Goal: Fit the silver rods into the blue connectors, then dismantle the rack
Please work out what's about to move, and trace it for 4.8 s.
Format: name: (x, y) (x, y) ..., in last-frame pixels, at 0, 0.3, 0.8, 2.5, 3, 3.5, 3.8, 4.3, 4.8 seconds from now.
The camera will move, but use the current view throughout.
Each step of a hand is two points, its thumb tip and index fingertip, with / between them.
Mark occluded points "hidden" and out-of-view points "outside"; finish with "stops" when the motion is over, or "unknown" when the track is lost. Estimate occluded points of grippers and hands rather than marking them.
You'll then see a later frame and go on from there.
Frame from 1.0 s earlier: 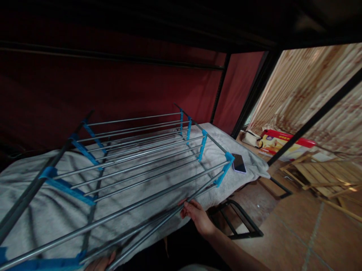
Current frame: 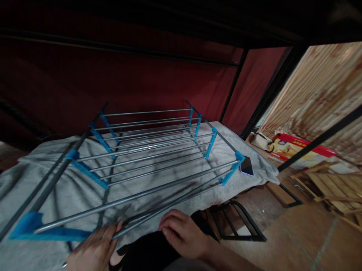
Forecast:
silver rod: (156, 212) (169, 209) (158, 211) (163, 200) (170, 200) (173, 201) (172, 202) (170, 203) (168, 204)
right hand: (165, 231)/(158, 232) (151, 228)/(137, 222) (151, 215)/(136, 215) (103, 220)/(95, 222) (106, 225)/(102, 228) (106, 226)/(105, 227) (106, 224)/(105, 229) (102, 228)/(105, 228) (98, 232)/(96, 228)

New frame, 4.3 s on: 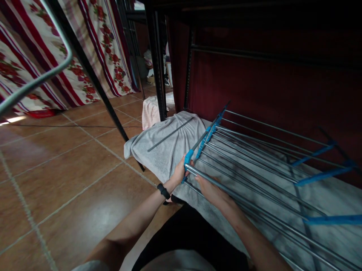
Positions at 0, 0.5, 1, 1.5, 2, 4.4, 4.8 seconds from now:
silver rod: (249, 217) (248, 216) (253, 214) (249, 210) (246, 209) (260, 209) (261, 216)
left hand: (187, 156)/(191, 170) (186, 155)/(190, 170) (182, 147)/(191, 157) (184, 146)/(194, 157) (185, 146)/(194, 159) unknown
right hand: (197, 179)/(194, 179) (196, 179)/(194, 175) (202, 179)/(197, 166) (204, 174)/(198, 164) (204, 172)/(198, 164) (207, 172)/(209, 173) (207, 172)/(208, 174)

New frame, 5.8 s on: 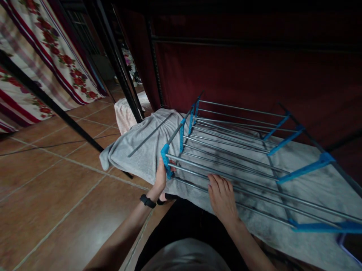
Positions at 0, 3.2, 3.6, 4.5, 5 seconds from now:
metal rack with blue connectors: (232, 155) hidden (218, 151) (218, 153) (218, 154)
right hand: (210, 186)/(206, 177) (229, 144)/(228, 148) (202, 139)/(199, 136) unknown

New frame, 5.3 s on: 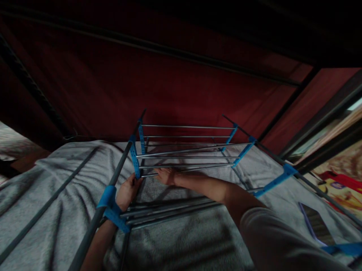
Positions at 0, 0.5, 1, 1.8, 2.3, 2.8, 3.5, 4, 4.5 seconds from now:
metal rack with blue connectors: (189, 192) (196, 190) (196, 188) (198, 190) (199, 189) (200, 191) (197, 187) (199, 185) (200, 180)
left hand: (142, 179)/(140, 179) (143, 179)/(142, 180) (144, 182)/(142, 178) (140, 139)/(143, 140) (141, 138)/(145, 140) (141, 137)/(143, 141) (168, 141)/(167, 136) (220, 166)/(222, 158) (227, 160)/(229, 158)
right hand: (156, 178)/(155, 172) (182, 178)/(174, 176) (156, 154)/(152, 153) (155, 149)/(148, 144) (153, 148)/(148, 146) (153, 150)/(146, 143) (257, 141)/(251, 140) (254, 145)/(249, 144) (250, 138)/(254, 146)

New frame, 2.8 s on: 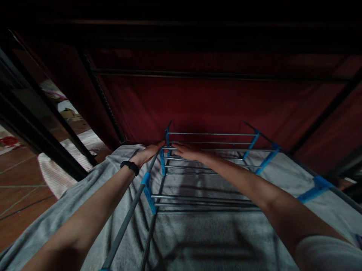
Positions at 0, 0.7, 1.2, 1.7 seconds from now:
metal rack with blue connectors: (214, 191) (213, 189) (215, 187) (216, 183)
left hand: (167, 142)/(169, 145) (186, 145)/(185, 141) (237, 171)/(240, 164) (247, 166)/(250, 165)
right hand: (175, 152)/(170, 146) (280, 148)/(274, 147) (276, 152)/(271, 151) (272, 145)/(277, 153)

